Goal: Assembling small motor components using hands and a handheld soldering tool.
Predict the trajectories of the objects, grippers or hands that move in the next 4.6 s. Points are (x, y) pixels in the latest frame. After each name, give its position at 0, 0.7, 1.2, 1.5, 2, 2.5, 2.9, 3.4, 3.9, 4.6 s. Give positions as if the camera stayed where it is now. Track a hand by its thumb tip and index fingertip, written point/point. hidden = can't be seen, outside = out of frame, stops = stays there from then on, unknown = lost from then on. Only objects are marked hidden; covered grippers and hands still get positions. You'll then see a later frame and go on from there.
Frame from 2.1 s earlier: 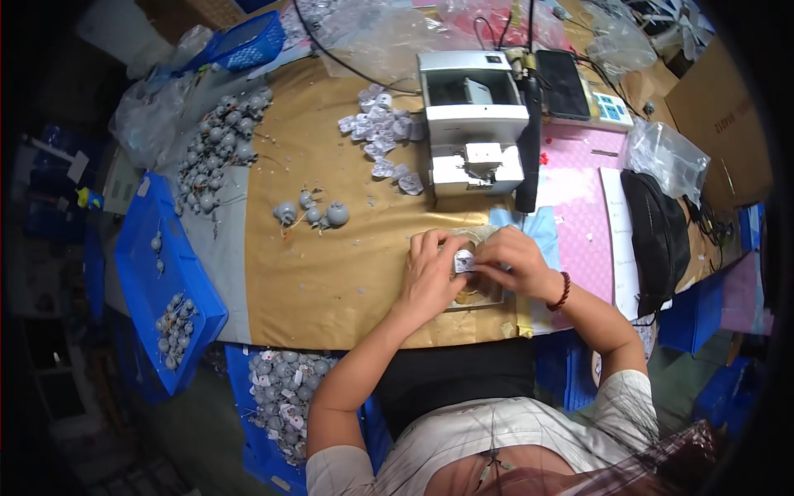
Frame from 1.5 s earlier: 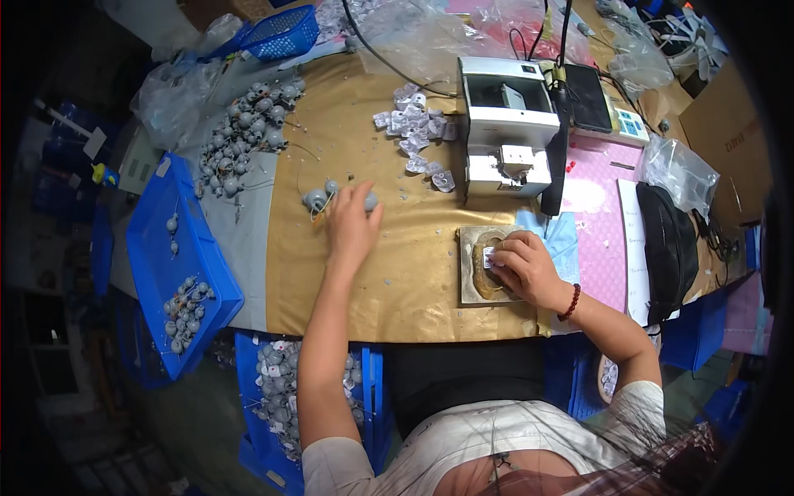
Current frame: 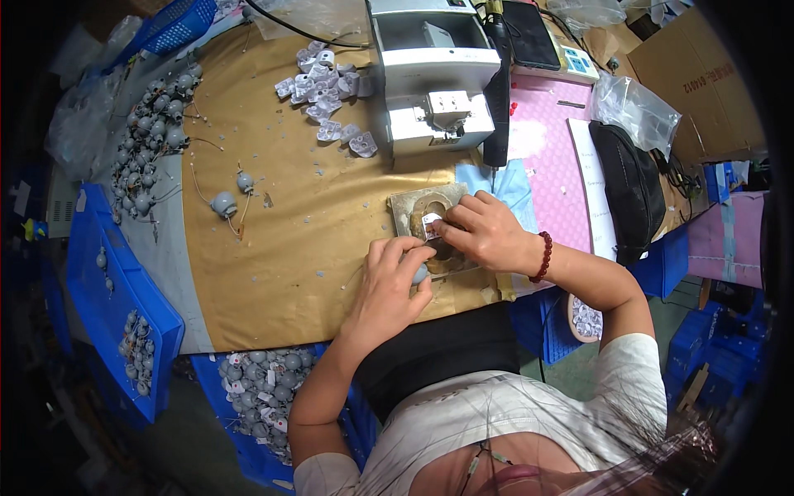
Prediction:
black electric screwdriver: (498, 99) (498, 99) (498, 99) (498, 99) (498, 99) (498, 100) (564, 46) (488, 77) (512, 124) (497, 169)
grey wired ball assembly: (419, 270) (469, 220) (449, 208) (441, 216) (435, 211) (439, 215) (436, 217) (437, 215) (434, 224) (439, 224)
left hand: (422, 281)/(429, 254) (424, 262)/(432, 228) (421, 257)/(431, 230) (421, 257)/(429, 232) (429, 245)/(427, 218) (433, 235)/(432, 211) (435, 235)/(432, 210) (434, 235)/(431, 209) (431, 236)/(426, 218) (436, 237)/(431, 218)
right hand: (456, 243)/(440, 227) (480, 229)/(458, 209) (456, 219)/(443, 191) (447, 229)/(441, 202) (439, 223)/(432, 176) (488, 97)/(500, 76) (495, 50)/outside (434, 125)/(444, 85) (435, 195)/(443, 119) (431, 226)/(434, 173)

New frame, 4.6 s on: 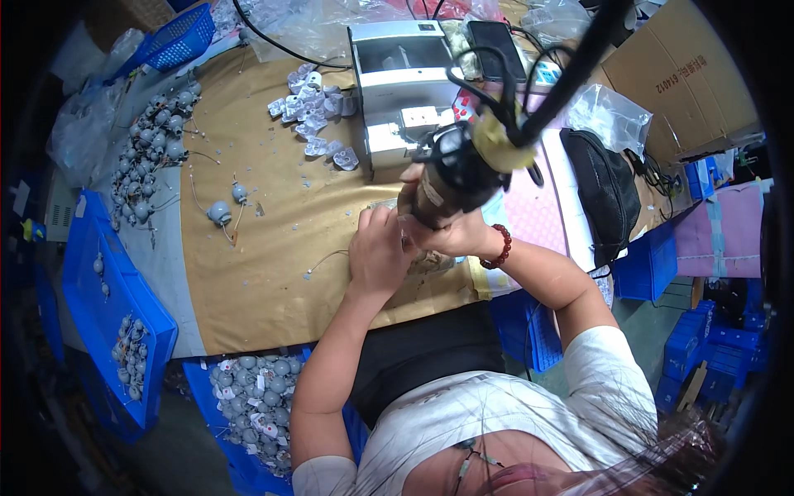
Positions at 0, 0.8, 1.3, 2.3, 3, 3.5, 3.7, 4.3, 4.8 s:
black electric screwdriver: (459, 171) (468, 119) stops
grey wired ball assembly: (223, 211) (223, 211) (223, 211) (223, 211) (223, 211) (225, 216) (231, 215) (362, 262) (392, 264)
small white plastic shell: (346, 159) (346, 159) (346, 159) (341, 153) (407, 231) stops
left hand: (411, 241)/(406, 222) (410, 242)/(405, 223) (407, 240)/(404, 219) (346, 173)/(353, 162) (412, 247)/(403, 214) (228, 229)/(222, 203) (240, 232)/(226, 203) (378, 273)/(360, 242) (404, 271)/(386, 249)
right hand: (403, 225)/(401, 176) (419, 211)/(416, 198) (410, 199)/(414, 193) (493, 137)/(495, 133) (427, 240)/(427, 231) (421, 243)/(414, 230) (421, 231)/(415, 208) (424, 266)/(400, 265) (427, 246)/(414, 234)

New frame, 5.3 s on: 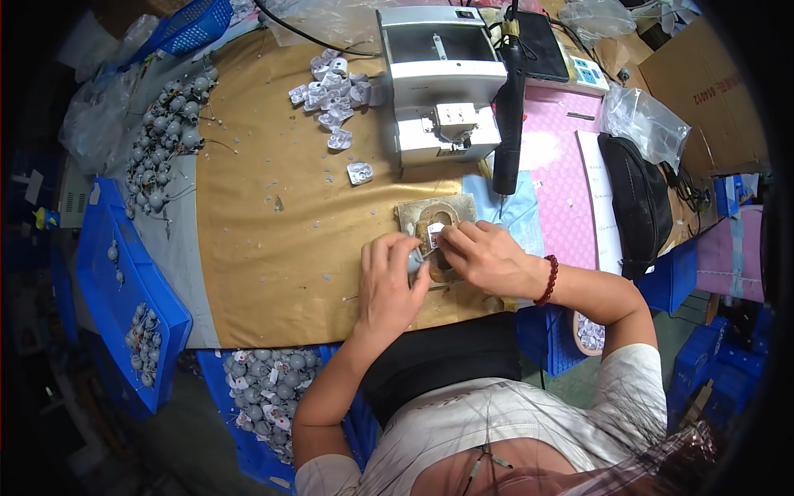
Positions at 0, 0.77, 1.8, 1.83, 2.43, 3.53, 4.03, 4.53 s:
black electric screwdriver: (510, 120) (510, 120) (510, 120) (510, 120) (507, 119) (516, 117) (523, 139) (526, 198)
grey wired ball assembly: (416, 259) (498, 222) (444, 228) (444, 227) (443, 223) (439, 225) (437, 225) hidden
left hand: (424, 268)/(415, 240) (427, 267)/(440, 238) (432, 265)/(434, 246) (432, 264)/(435, 245) (438, 243)/(437, 222) (436, 245)/(435, 224) stops
right hand: (460, 265)/(450, 248) (493, 230)/(494, 209) (452, 241)/(442, 209) (452, 240)/(442, 207) (497, 133)/(516, 105) (440, 184)/(456, 120) (441, 199)/(461, 117) (440, 234)/(447, 172)

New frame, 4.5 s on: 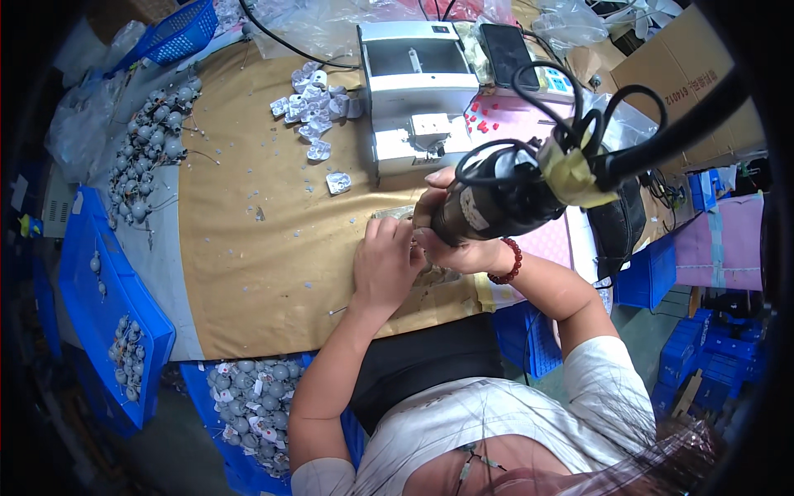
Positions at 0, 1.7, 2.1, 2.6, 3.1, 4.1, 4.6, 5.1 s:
black electric screwdriver: (496, 198) (481, 130) stops
grey wired ball assembly: hidden (415, 250) (401, 282) (307, 412) hidden hidden hidden hidden
grey wired ball assembly: hidden hidden hidden hidden hidden hidden (166, 151) (190, 146)
small white plastic shell: hidden (419, 261) (398, 288) (299, 416) hidden hidden hidden hidden
small white plastic shell: (337, 184) (337, 184) (337, 184) (337, 184) (337, 184) (418, 243) (411, 240) (412, 238)
tiny red plastic insert: hidden hidden hidden hidden hidden (492, 161) (457, 201) (419, 244)
left hand: (415, 250)/(410, 234) (409, 266)/(399, 248) (402, 293)/(387, 276) (315, 424)/(301, 408) (276, 294)/(267, 277) (416, 258)/(419, 227) (249, 198)/(238, 178) (198, 159)/(196, 135)
right hand: (417, 237)/(422, 177) (416, 220)/(413, 212) (395, 256)/(398, 259) (418, 253)/(398, 238) (525, 147)/(516, 143) (490, 168)/(491, 155) (430, 252)/(422, 242) (457, 225)/(449, 211)

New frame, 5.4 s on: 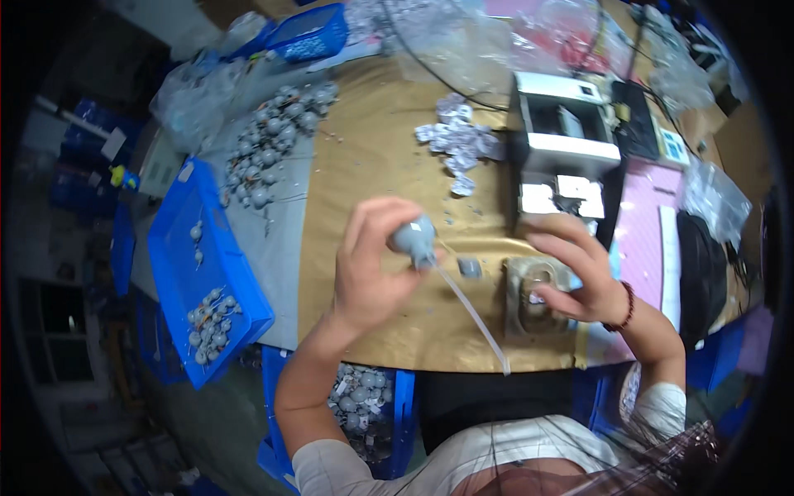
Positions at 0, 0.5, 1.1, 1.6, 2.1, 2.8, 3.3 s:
grey wired ball assembly: (418, 239) (519, 337) (524, 324) (528, 305) (546, 311) (587, 292) (585, 281)
left hand: (431, 253)/(415, 208) (515, 346)/(525, 330) (524, 341)/(530, 313) (525, 310)/(525, 291) (521, 316)/(535, 289) (514, 322)/(531, 292) (515, 322)/(532, 293)
right hand: (532, 287)/(531, 241) (546, 319)/(532, 303) (548, 311)/(539, 298) (554, 310)/(538, 297) (553, 313)/(545, 295) (592, 300)/(587, 272) (571, 287)/(577, 266)

